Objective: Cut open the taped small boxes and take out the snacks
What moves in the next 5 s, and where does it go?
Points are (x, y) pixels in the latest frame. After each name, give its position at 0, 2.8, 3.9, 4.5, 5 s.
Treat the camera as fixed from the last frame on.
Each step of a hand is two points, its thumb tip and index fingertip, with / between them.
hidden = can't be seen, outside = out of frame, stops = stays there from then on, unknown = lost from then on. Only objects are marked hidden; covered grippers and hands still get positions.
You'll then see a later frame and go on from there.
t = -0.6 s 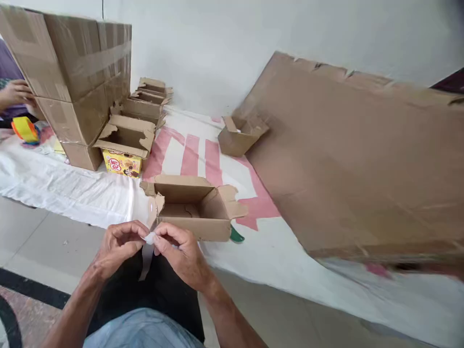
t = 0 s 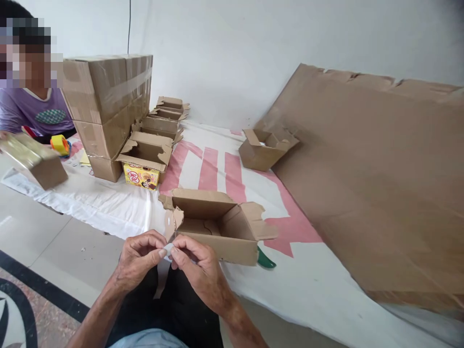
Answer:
open empty brown cardboard box: (214, 227) (214, 227) (188, 224) (194, 219) (205, 177)
left hand: (169, 249)/(166, 257) (81, 163)/(81, 161) (165, 230)/(159, 204) (164, 203)/(160, 203) (151, 200)/(145, 196)
right hand: (171, 247)/(171, 260) (202, 249)/(199, 266) (228, 240)/(248, 220) (233, 225)/(236, 211) (237, 180)/(242, 174)

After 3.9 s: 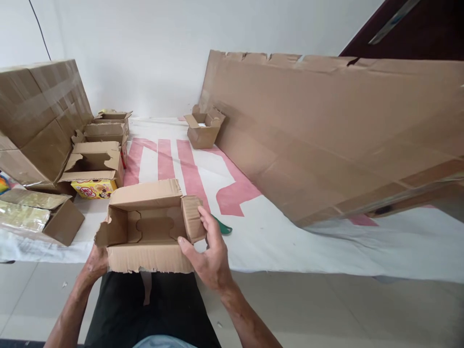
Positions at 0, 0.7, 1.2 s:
open empty brown cardboard box: (149, 230) (153, 223) (158, 176)
left hand: (127, 245)/(120, 218) (115, 220)/(118, 218) (108, 219)/(106, 214)
right hand: (182, 234)/(194, 209) (186, 216)/(189, 200) (181, 173)/(186, 165)

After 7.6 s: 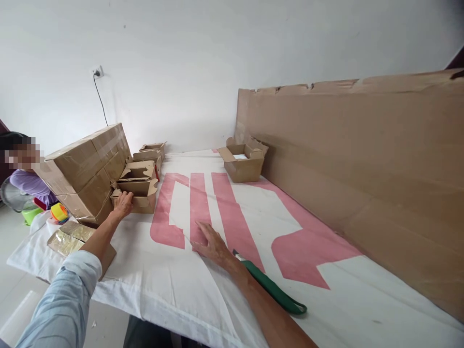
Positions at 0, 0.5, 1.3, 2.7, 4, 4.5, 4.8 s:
open empty brown cardboard box: (137, 196) (136, 198) (135, 202) (130, 207) stops
small box sealed with shiny tape: (78, 247) (78, 247) (78, 247) (78, 247) (78, 247) (82, 260) (89, 266)
left hand: (129, 204)/(133, 199) (133, 207)/(135, 200) (134, 210)/(137, 203) (131, 256)/(136, 250) (61, 236)/(55, 234) (64, 238)/(69, 246) (70, 243)/(74, 254)
right hand: (193, 241)/(193, 223) (193, 241)/(193, 223) (195, 244)/(196, 228) (196, 245)/(197, 232) (197, 246)/(197, 237) stops

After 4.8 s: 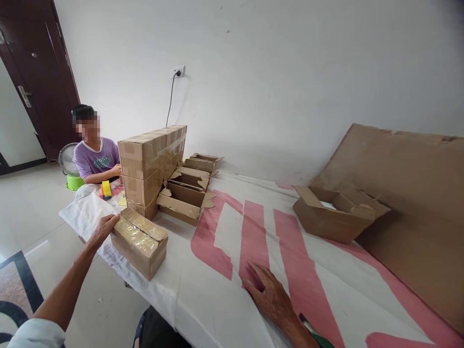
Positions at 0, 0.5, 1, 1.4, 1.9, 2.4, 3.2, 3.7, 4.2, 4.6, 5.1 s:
small box sealed with shiny tape: (139, 243) (165, 260) (179, 268) (185, 272) (186, 272) (187, 273) (192, 276) stops
left hand: (122, 214)/(119, 224) (144, 227)/(140, 237) (154, 233)/(154, 237) (159, 238)/(162, 233) (159, 238)/(164, 232) (161, 240)/(165, 232) (164, 246)/(169, 235) (156, 243)/(166, 241) (153, 247)/(167, 248) (162, 246)/(169, 250) (162, 247)/(170, 249)

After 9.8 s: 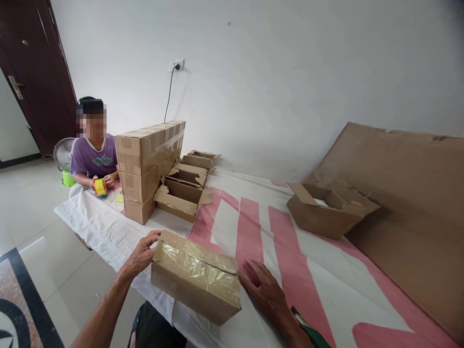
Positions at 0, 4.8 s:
small box sealed with shiny tape: (196, 276) (205, 283)
left hand: (168, 246)/(170, 247) (173, 255)/(175, 255)

